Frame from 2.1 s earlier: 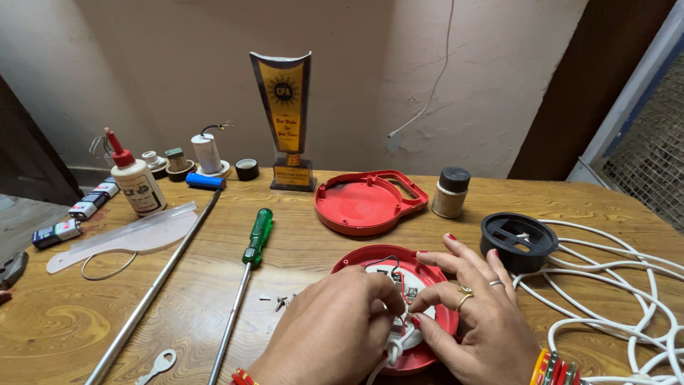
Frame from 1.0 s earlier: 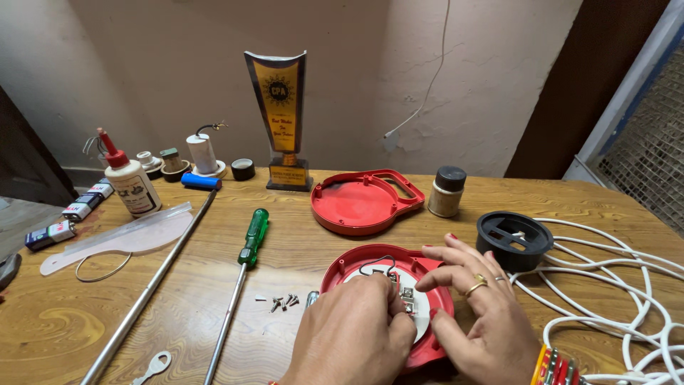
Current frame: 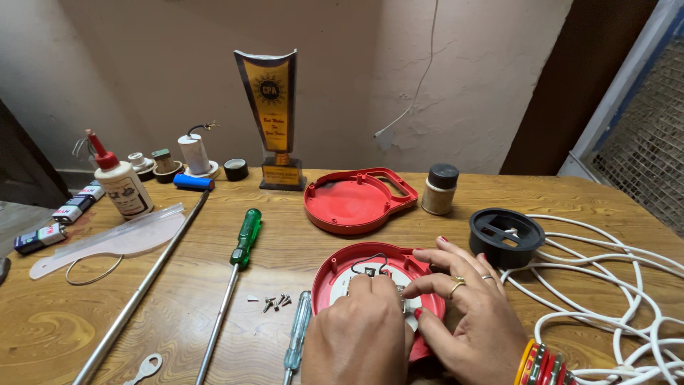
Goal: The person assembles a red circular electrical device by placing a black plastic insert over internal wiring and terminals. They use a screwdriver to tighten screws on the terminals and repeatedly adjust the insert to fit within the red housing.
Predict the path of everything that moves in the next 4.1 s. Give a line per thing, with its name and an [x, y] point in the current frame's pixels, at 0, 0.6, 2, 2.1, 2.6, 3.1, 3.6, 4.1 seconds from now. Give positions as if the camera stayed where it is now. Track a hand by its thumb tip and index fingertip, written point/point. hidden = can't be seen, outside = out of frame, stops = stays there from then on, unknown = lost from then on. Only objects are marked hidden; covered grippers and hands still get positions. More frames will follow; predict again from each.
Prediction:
clear blue tester screwdriver: [297, 334] [297, 334] [297, 334] [297, 334] [297, 334] [300, 324] [303, 315] [321, 237]
left hand: [397, 315]/[383, 297] [394, 314]/[387, 302] [403, 331]/[389, 304] [405, 332]/[392, 302] [394, 310]/[378, 288] [296, 278]/[286, 281] [290, 344]/[275, 300] [318, 268]/[305, 267]

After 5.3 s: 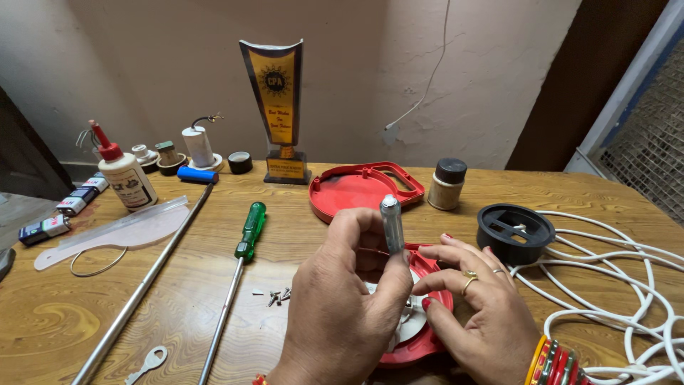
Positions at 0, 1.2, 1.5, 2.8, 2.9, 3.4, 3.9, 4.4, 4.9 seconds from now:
clear blue tester screwdriver: [393, 233] [388, 233] [383, 231] [395, 239] [398, 240] stops
left hand: [404, 255]/[389, 229] [402, 254]/[387, 224] [397, 252]/[383, 226] [409, 263]/[391, 232] [415, 263]/[396, 233] [414, 262]/[396, 236] [421, 265]/[403, 240] [418, 264]/[402, 242] [413, 265]/[400, 244]

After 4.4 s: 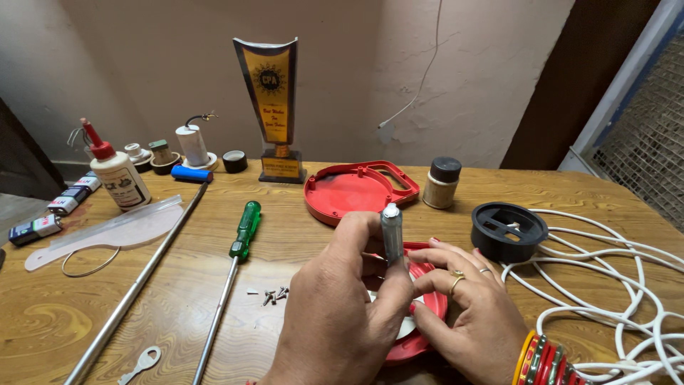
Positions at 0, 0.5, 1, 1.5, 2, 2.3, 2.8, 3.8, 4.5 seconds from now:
clear blue tester screwdriver: [392, 238] [391, 240] [404, 242] [399, 241] [399, 246] [397, 245] [399, 242] [370, 221] [291, 244]
left hand: [409, 261]/[393, 239] [404, 262]/[392, 241] [409, 266]/[397, 239] [407, 268]/[394, 240] [414, 274]/[399, 242] [413, 269]/[395, 242] [414, 264]/[398, 242] [386, 248]/[374, 218] [288, 263]/[275, 246]
right hand: [415, 310]/[410, 294] [417, 312]/[408, 294] [415, 310]/[413, 294] [415, 311]/[413, 297] [415, 308]/[411, 292] [416, 309]/[412, 295] [416, 309]/[410, 293] [419, 311]/[411, 298] [420, 305]/[409, 279]

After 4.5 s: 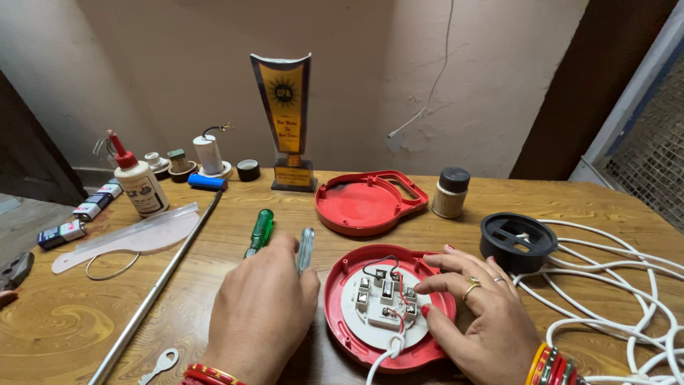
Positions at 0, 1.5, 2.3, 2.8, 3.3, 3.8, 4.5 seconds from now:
left hand: [302, 270]/[289, 254] [373, 258]/[376, 239] [383, 284]/[390, 267] [379, 324]/[384, 309] stops
right hand: [431, 314]/[420, 288] [428, 315]/[418, 286] [427, 321]/[415, 283] [426, 318]/[416, 282] [430, 319]/[412, 275] [433, 321]/[414, 283] [431, 321]/[415, 284]

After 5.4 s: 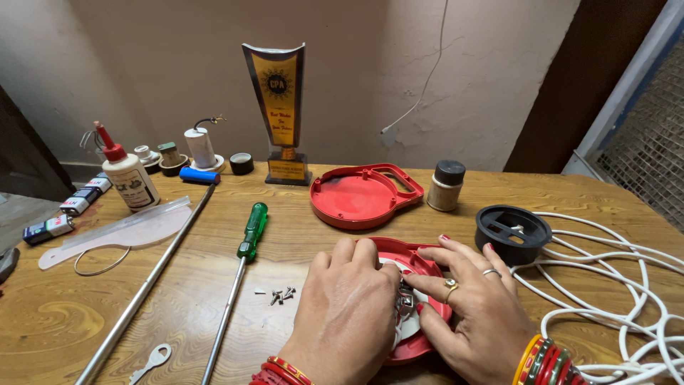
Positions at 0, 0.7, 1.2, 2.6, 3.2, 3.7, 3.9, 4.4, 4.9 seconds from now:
round black plastic insert: [513, 233] [513, 233] [513, 233] [410, 245] [388, 276] [388, 277] [390, 277] [395, 272] [396, 279]
left hand: [386, 299]/[383, 286] [391, 293]/[394, 280] [383, 293]/[395, 281] [359, 262]/[373, 233] [369, 254]/[363, 239] [364, 266]/[361, 243] [362, 262]/[361, 242] [363, 250]/[362, 231] [358, 259]/[358, 240]
right hand: [425, 313]/[407, 275] [422, 312]/[405, 269] [486, 236]/[511, 197] [421, 272]/[410, 241] [403, 303]/[390, 269] [434, 285]/[407, 248] [416, 304]/[402, 246] [419, 303]/[404, 243] [425, 304]/[398, 246]

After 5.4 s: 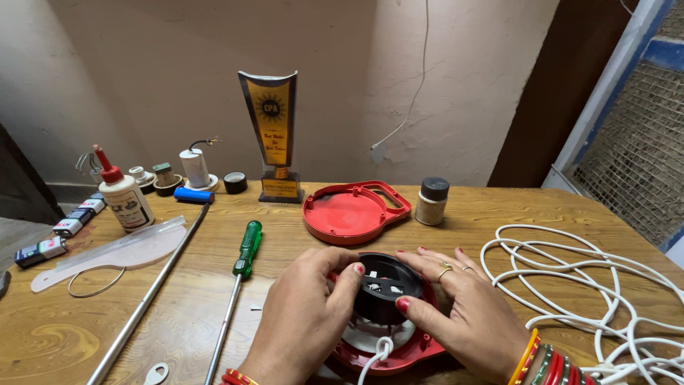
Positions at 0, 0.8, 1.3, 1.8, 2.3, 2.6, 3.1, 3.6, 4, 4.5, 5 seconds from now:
left hand: [357, 267]/[352, 255] [352, 265]/[345, 253] [396, 313]/[353, 263] [365, 303]/[351, 249] [364, 306]/[365, 258] [369, 309]/[369, 260] [366, 313]/[364, 280] [380, 323]/[372, 286] [378, 324]/[369, 286] [374, 327]/[369, 281] [367, 326]/[372, 283]
right hand: [404, 305]/[400, 257] [420, 277]/[402, 257] [422, 276]/[403, 260] [424, 272]/[404, 264] [427, 270]/[410, 266] [429, 271]/[414, 266] [411, 290]/[404, 267] [409, 305]/[399, 259] [408, 307]/[395, 262] [405, 313]/[396, 261] [398, 315]/[393, 257]

